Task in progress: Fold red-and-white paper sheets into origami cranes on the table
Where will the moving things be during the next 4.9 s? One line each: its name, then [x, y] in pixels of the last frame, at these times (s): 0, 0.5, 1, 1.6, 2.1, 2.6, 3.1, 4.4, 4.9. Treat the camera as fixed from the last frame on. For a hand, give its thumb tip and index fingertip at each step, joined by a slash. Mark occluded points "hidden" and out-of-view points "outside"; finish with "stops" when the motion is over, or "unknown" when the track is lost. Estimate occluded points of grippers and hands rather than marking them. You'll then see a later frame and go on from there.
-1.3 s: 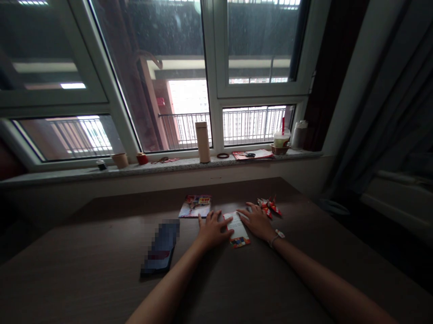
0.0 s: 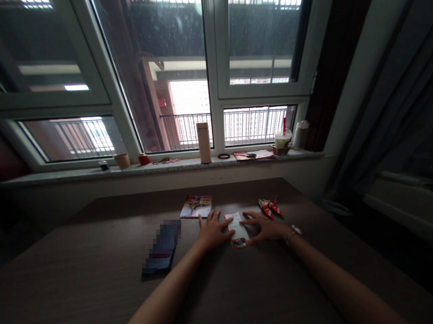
right hand: [251, 245]/[240, 223] [246, 229]/[246, 228] [244, 222]/[244, 221] [243, 216]/[238, 213] [243, 216]/[238, 214] [243, 223]/[239, 217] [250, 241]/[241, 222] [244, 219]/[240, 217] [243, 216]/[238, 212]

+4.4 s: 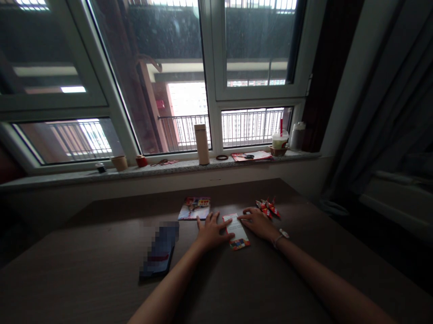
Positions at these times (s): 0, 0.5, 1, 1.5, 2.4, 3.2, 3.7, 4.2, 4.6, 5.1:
left hand: [235, 236]/[231, 221] [234, 236]/[231, 220] [231, 232]/[229, 220] [230, 235]/[228, 225] [230, 229]/[228, 227] [222, 224]/[224, 221] [230, 230]/[228, 219] [234, 240]/[234, 225] [236, 251]/[235, 230] [235, 243]/[235, 232]
right hand: [243, 220]/[239, 219] [241, 217]/[236, 213] [241, 228]/[236, 226] [239, 240]/[235, 221] [241, 226]/[240, 230] [251, 217]/[245, 216] [243, 227]/[236, 225] [242, 239]/[236, 225] [244, 248]/[236, 225] [245, 248]/[238, 230]

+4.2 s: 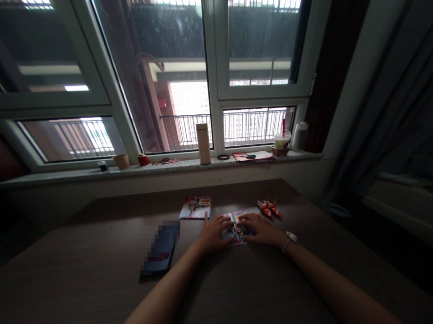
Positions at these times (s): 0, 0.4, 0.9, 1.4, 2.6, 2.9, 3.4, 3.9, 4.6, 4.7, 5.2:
left hand: [235, 240]/[235, 225] [237, 251]/[236, 229] [236, 243]/[236, 232] [232, 228]/[231, 232] [227, 227]/[229, 227] [228, 228]/[229, 228] [230, 231]/[232, 225] [229, 229]/[232, 223] stops
right hand: [243, 239]/[237, 225] [245, 248]/[237, 225] [246, 248]/[239, 230] [246, 229]/[242, 229] [245, 226]/[240, 225] [245, 227]/[241, 224] [244, 230]/[239, 223] stops

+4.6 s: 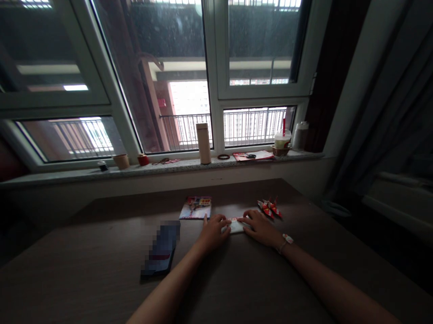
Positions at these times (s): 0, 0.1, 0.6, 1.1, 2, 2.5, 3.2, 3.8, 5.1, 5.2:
left hand: [229, 230]/[232, 224] [229, 229]/[232, 223] [229, 228]/[232, 223] [229, 231]/[233, 224] [229, 231]/[232, 224] [223, 228]/[220, 222] [223, 227]/[221, 224] [223, 227]/[221, 224] [228, 232]/[228, 225] [228, 232]/[228, 225]

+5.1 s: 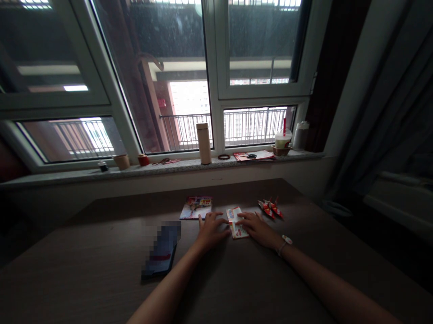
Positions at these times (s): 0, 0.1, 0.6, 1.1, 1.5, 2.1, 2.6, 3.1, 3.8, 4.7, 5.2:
left hand: [229, 232]/[229, 225] [229, 232]/[228, 226] [232, 234]/[229, 223] [233, 236]/[231, 224] [233, 239]/[232, 226] [233, 241]/[234, 232] [233, 240]/[234, 233] [232, 236]/[232, 233] [231, 239]/[231, 231] [231, 240]/[232, 235] [230, 240]/[231, 238]
right hand: [244, 226]/[235, 225] [243, 227]/[235, 226] [243, 228]/[235, 226] [245, 227]/[235, 221] [243, 229]/[236, 222] [242, 230]/[234, 222] [243, 230]/[235, 223] [243, 231]/[235, 222] [243, 231]/[235, 223] [242, 235]/[238, 233] [241, 237]/[240, 237]

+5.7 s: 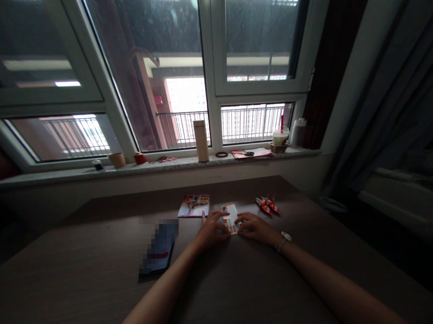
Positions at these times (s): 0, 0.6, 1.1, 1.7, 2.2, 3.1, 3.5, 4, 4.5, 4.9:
left hand: [229, 237]/[229, 237] [226, 229]/[227, 227] [227, 232]/[228, 227] [227, 234]/[227, 226] [226, 233]/[226, 227] [226, 231]/[225, 227] [225, 232]/[224, 227] [223, 230]/[224, 226] [224, 229]/[225, 224] [227, 231]/[227, 228]
right hand: [238, 234]/[237, 235] [238, 234]/[238, 235] [240, 226]/[236, 227] stops

